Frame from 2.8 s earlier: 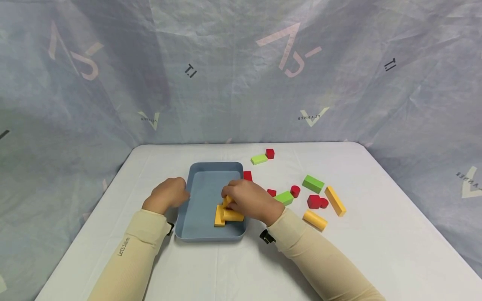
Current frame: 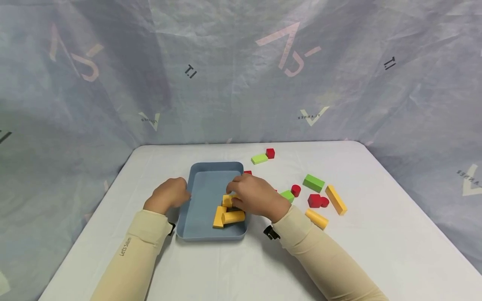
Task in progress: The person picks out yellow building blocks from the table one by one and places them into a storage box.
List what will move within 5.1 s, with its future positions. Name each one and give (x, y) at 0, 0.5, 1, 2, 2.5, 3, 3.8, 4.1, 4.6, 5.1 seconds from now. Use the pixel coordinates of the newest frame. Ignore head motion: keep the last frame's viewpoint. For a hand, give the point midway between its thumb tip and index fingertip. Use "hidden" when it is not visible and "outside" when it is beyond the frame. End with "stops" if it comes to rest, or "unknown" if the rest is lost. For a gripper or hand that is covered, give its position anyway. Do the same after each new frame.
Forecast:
right hand: (232, 198) (234, 198) (240, 199) (264, 196) (271, 204) (275, 215) (283, 228) (283, 229) (287, 236) (288, 239)

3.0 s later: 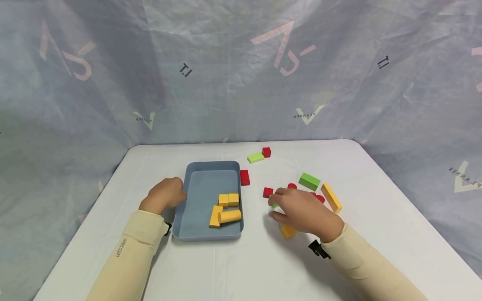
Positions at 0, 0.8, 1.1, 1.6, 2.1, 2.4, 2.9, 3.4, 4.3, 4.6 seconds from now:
yellow cube block: (288, 231) (288, 231) (288, 231) (287, 230) (287, 232) (286, 232) (286, 230) (277, 223) (260, 219) (255, 219)
right hand: (271, 214) (279, 227) (279, 228) (283, 235) (284, 237) (285, 238) (285, 232) (279, 228) (261, 223) (257, 224)

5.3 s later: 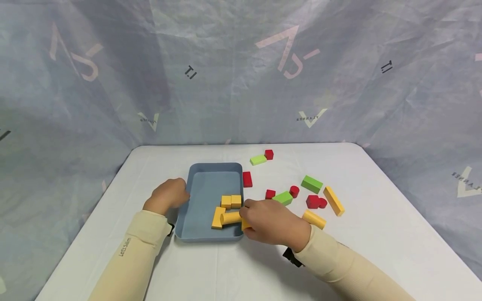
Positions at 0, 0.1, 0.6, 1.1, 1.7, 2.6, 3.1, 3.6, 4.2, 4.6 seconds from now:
yellow cube block: (246, 224) (245, 223) (238, 224) stops
right hand: (247, 227) (246, 227) (239, 227) (237, 227) (235, 225) stops

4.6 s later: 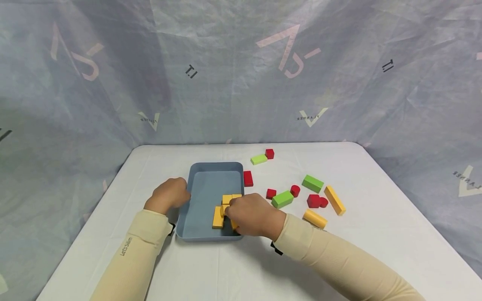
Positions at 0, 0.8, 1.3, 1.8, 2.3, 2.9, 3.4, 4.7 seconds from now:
right hand: (234, 222) (242, 217) (247, 215) (249, 218) (252, 219) (260, 218) (265, 220) (278, 217)

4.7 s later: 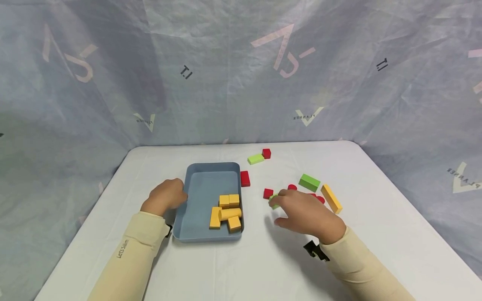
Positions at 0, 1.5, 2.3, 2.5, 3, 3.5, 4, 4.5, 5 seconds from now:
right hand: (274, 217) (295, 217) (306, 219) (309, 219) (313, 220) (316, 219) stops

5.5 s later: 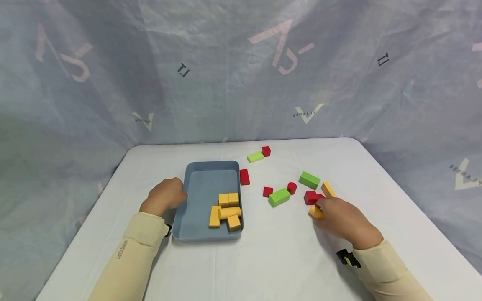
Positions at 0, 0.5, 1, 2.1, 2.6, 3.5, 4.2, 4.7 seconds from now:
yellow cylinder block: (319, 213) (318, 213) (317, 211) (309, 206) (306, 204) (299, 199) (290, 196) (285, 195)
right hand: (317, 218) (317, 218) (319, 218) (311, 213) (306, 211) (299, 206) (290, 204) (285, 202)

